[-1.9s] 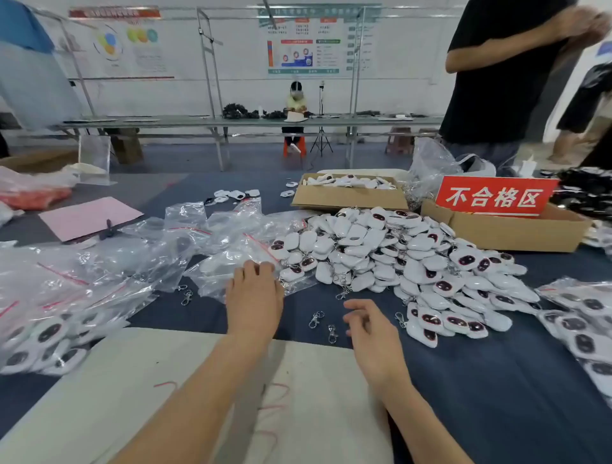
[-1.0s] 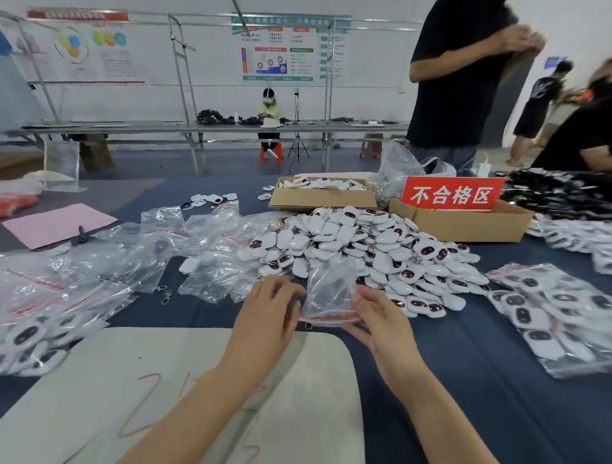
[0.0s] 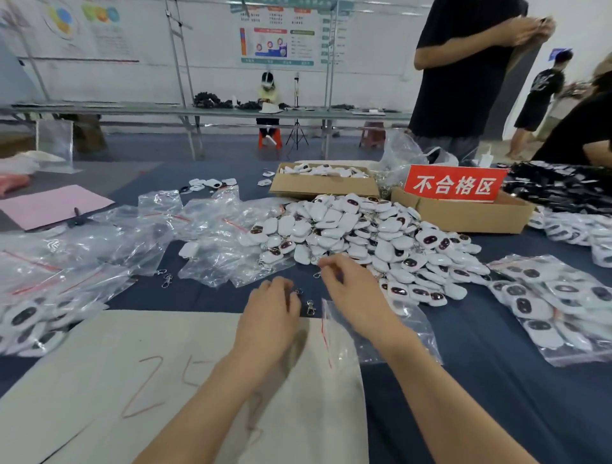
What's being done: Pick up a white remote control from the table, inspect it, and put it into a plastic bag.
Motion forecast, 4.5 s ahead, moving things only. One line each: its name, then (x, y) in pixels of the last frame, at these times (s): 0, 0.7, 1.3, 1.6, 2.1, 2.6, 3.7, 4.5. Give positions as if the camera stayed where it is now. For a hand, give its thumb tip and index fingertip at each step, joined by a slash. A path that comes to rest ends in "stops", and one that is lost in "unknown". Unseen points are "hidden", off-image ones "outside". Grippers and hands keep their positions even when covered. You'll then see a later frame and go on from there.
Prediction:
white keychain remote control: (272, 255) (299, 246) (295, 264) (298, 267) (301, 270) stops
left hand: (292, 291)/(291, 284) (289, 238)/(293, 256) (291, 265)/(296, 246) (295, 268)/(299, 263) (298, 269)/(303, 261) (302, 271)/(305, 262) (301, 275)/(305, 266) (303, 276)/(301, 268)
right hand: (326, 267)/(316, 263) (343, 265)/(335, 258) (303, 275)/(301, 264) (304, 274)/(306, 267) (304, 275)/(303, 269) (308, 271)/(303, 268) (304, 278)/(302, 271) (310, 273)/(307, 266)

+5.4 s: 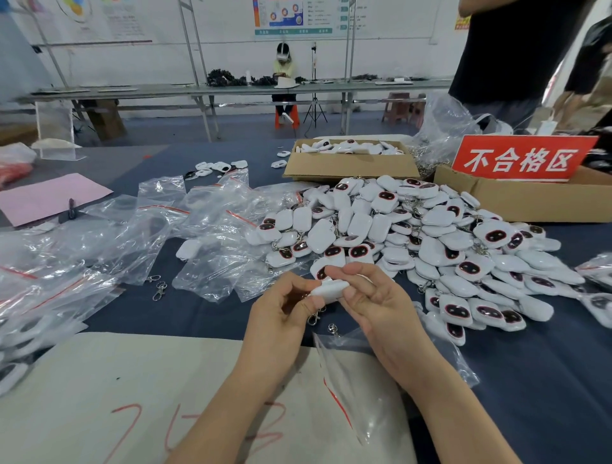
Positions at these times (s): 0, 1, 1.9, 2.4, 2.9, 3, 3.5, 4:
clear zip bag with red seal: (363, 386) (404, 386) (441, 365) (446, 362) (460, 373) (457, 365) (455, 390) (457, 388)
white keychain remote control: (330, 290) (317, 311) (367, 339) (381, 365) (387, 392) (405, 388) (414, 411) (418, 423)
left hand: (319, 297)/(323, 291) (309, 287)/(314, 297) (368, 344)/(379, 312) (371, 351)/(386, 308) (370, 355)/(383, 295) (376, 362)/(380, 287) (343, 325)/(358, 292) (332, 289)/(341, 283)
right hand: (341, 287)/(340, 272) (326, 327)/(336, 333) (364, 273)/(364, 279) (358, 274)/(358, 285) (351, 280)/(346, 282) (354, 269)/(349, 274) (359, 277)/(354, 288) (339, 294)/(331, 278)

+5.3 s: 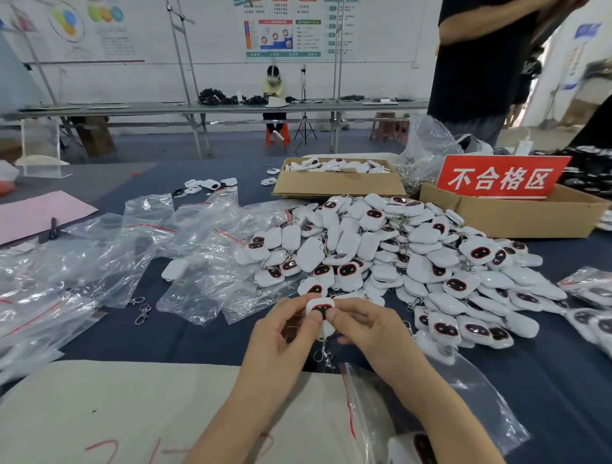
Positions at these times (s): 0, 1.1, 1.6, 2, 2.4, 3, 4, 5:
left hand: (318, 311)/(329, 297) (318, 318)/(321, 301) (321, 319)/(326, 313) (316, 322)/(316, 302) (311, 313)/(311, 305) (316, 313)/(323, 299) stops
right hand: (327, 311)/(320, 304) (322, 319)/(320, 300) (331, 315)/(325, 309) (330, 314)/(316, 293) (326, 315)/(313, 294) (319, 314)/(322, 304) (333, 309)/(332, 287) (328, 316)/(335, 308)

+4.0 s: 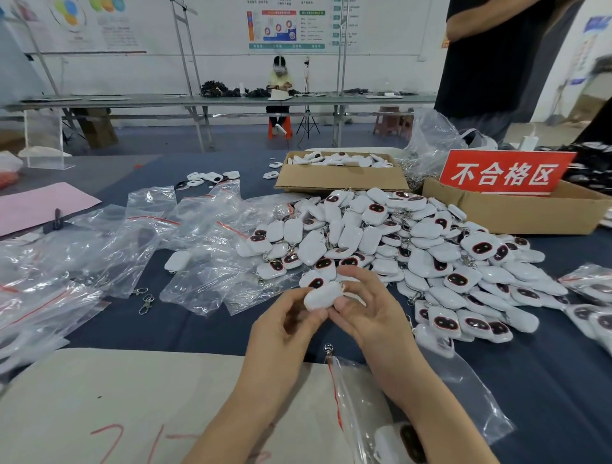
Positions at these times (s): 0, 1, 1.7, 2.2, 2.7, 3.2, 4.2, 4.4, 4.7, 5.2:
clear zip bag with red seal: (440, 407) (440, 407) (412, 417) (388, 383) (386, 381) (388, 381) (382, 392) stops
white keychain remote control: (399, 444) (399, 444) (399, 444) (377, 404) (374, 400) (371, 398) (375, 422) stops
white keychain remote control: (323, 296) (324, 302) (321, 335) (320, 334) (327, 336) (316, 330) (386, 382) stops
white keychain remote control: (314, 280) (314, 280) (314, 280) (314, 280) (314, 280) (314, 280) (314, 280) (317, 284) (321, 292) (335, 294)
left hand: (324, 311)/(324, 294) (317, 313)/(323, 290) (328, 334)/(336, 311) (328, 333)/(330, 308) (335, 335)/(340, 314) (311, 321)/(319, 309) (313, 307)/(325, 311) (318, 292)/(315, 266) (337, 292)/(322, 281) (322, 288)/(330, 288)
right hand: (334, 301)/(333, 279) (330, 308)/(336, 300) (343, 352)/(335, 339) (354, 302)/(358, 289) (350, 294)/(356, 285) (349, 297)/(347, 292) (330, 310)/(323, 306) (338, 306)/(329, 301) (343, 299)/(337, 288) (345, 296)/(334, 284)

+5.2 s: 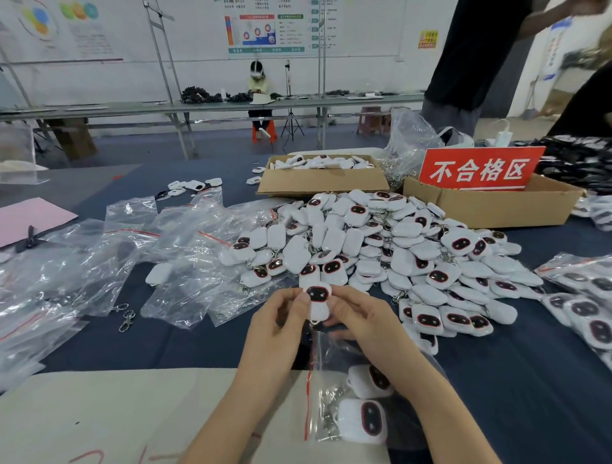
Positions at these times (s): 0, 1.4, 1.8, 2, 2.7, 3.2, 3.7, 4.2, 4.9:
white keychain remote control: (318, 299) (320, 302) (319, 304) (320, 304) (321, 302) (316, 306) (310, 301) (308, 303) (305, 303)
left hand: (305, 294)/(313, 293) (319, 304)/(325, 295) (320, 314)/(323, 296) (322, 310)/(322, 295) (314, 305)/(321, 296) (313, 315)/(316, 300) (302, 300)/(310, 280) (297, 291)/(307, 281) (301, 312)/(306, 297)
right hand: (328, 301)/(317, 289) (327, 299)/(317, 290) (324, 301)/(316, 290) (327, 302)/(318, 292) (328, 304)/(323, 295) (325, 311)/(324, 300) (322, 307)/(319, 289) (316, 309)/(319, 293) (324, 304)/(319, 292)

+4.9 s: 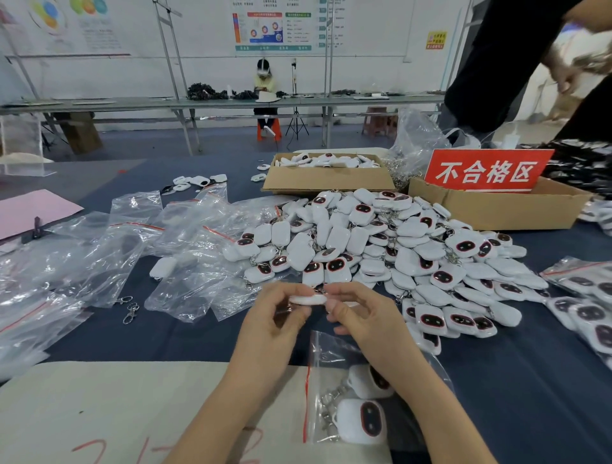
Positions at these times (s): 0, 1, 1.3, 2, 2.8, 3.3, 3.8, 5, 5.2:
clear zip bag with red seal: (367, 392) (377, 386) (387, 390) (375, 399) stops
white keychain remote control: (361, 421) (359, 406) (372, 415) (378, 430) stops
white keychain remote control: (370, 381) (381, 378) (382, 381) (382, 387) stops
white keychain remote control: (309, 299) (339, 358) (366, 391) (348, 401) stops
white keychain remote control: hidden (336, 298) (336, 298) (343, 300) (308, 300) (310, 303) (314, 304) (316, 299) (312, 298)
left hand: (304, 308)/(311, 293) (331, 338)/(335, 323) (361, 357)/(354, 321) (285, 311)/(299, 311) (303, 305)/(304, 287) (307, 306)/(311, 299) (309, 306)/(317, 301) (315, 309)/(312, 290) (309, 307)/(313, 296)
right hand: (328, 301)/(323, 288) (336, 306)/(324, 299) (340, 303)/(328, 298) (344, 297)/(337, 272) (311, 318)/(311, 298) (321, 302)/(315, 290) (321, 308)/(317, 294) (322, 301)/(318, 288) (319, 303)/(313, 284)

